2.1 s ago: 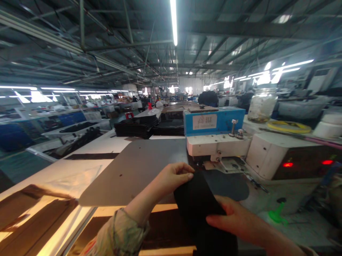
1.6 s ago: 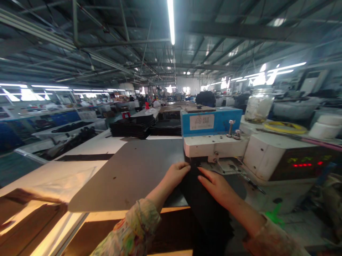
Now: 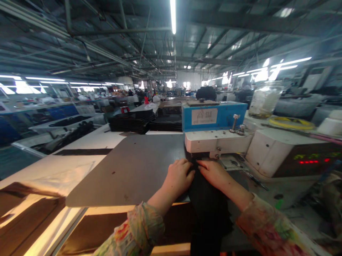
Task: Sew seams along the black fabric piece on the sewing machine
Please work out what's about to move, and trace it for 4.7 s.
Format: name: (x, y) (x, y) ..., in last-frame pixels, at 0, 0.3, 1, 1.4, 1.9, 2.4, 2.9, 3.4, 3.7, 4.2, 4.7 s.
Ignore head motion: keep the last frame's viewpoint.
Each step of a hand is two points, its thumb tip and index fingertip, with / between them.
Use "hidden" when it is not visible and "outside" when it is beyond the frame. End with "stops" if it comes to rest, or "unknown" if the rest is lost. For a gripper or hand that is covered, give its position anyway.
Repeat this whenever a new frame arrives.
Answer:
black fabric strip: (209, 213) (209, 212) (206, 204) (203, 195) (199, 184) (196, 174) (191, 162) (185, 156) (182, 151) (179, 147) (177, 144)

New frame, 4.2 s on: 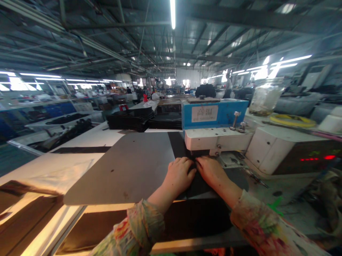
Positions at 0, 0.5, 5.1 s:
left hand: (196, 170)/(195, 166) (190, 166)/(192, 162) unknown
right hand: (198, 162)/(196, 163) (197, 161)/(197, 165) (221, 217)/(203, 201)

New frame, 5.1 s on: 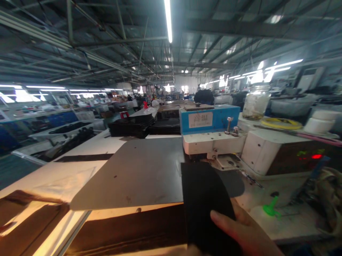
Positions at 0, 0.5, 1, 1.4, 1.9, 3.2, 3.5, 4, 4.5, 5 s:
black fabric strip: (208, 212) (202, 216) (209, 213) (207, 212) (206, 213) (209, 211) (208, 207) (203, 197) (199, 187) (196, 177)
right hand: (215, 214)/(200, 201) (207, 220)/(194, 200) (199, 177)/(192, 165) (198, 175)/(192, 165) (202, 180)/(190, 169) (198, 166)/(192, 164) stops

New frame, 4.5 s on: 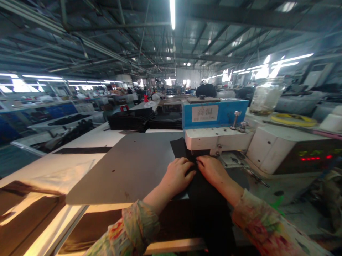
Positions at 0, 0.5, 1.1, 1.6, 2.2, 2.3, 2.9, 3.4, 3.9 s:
black fabric strip: (201, 184) (197, 174) (191, 160) (184, 153) (181, 149) (180, 148) (177, 143) (176, 140) (169, 139)
left hand: (196, 173)/(195, 167) (196, 172)/(195, 167) (195, 172)/(196, 167) (196, 173)/(196, 167) (196, 172)/(196, 167) (196, 173)/(196, 168) (192, 170)/(194, 165) (185, 160)/(189, 159) (178, 155)/(176, 156)
right hand: (199, 161)/(195, 160) (199, 162)/(196, 161) (199, 161)/(196, 161) (199, 162)/(196, 161) (199, 161)/(196, 162) (199, 161)/(196, 162) (198, 161)/(197, 163) (198, 161)/(198, 164) (203, 173)/(197, 169)

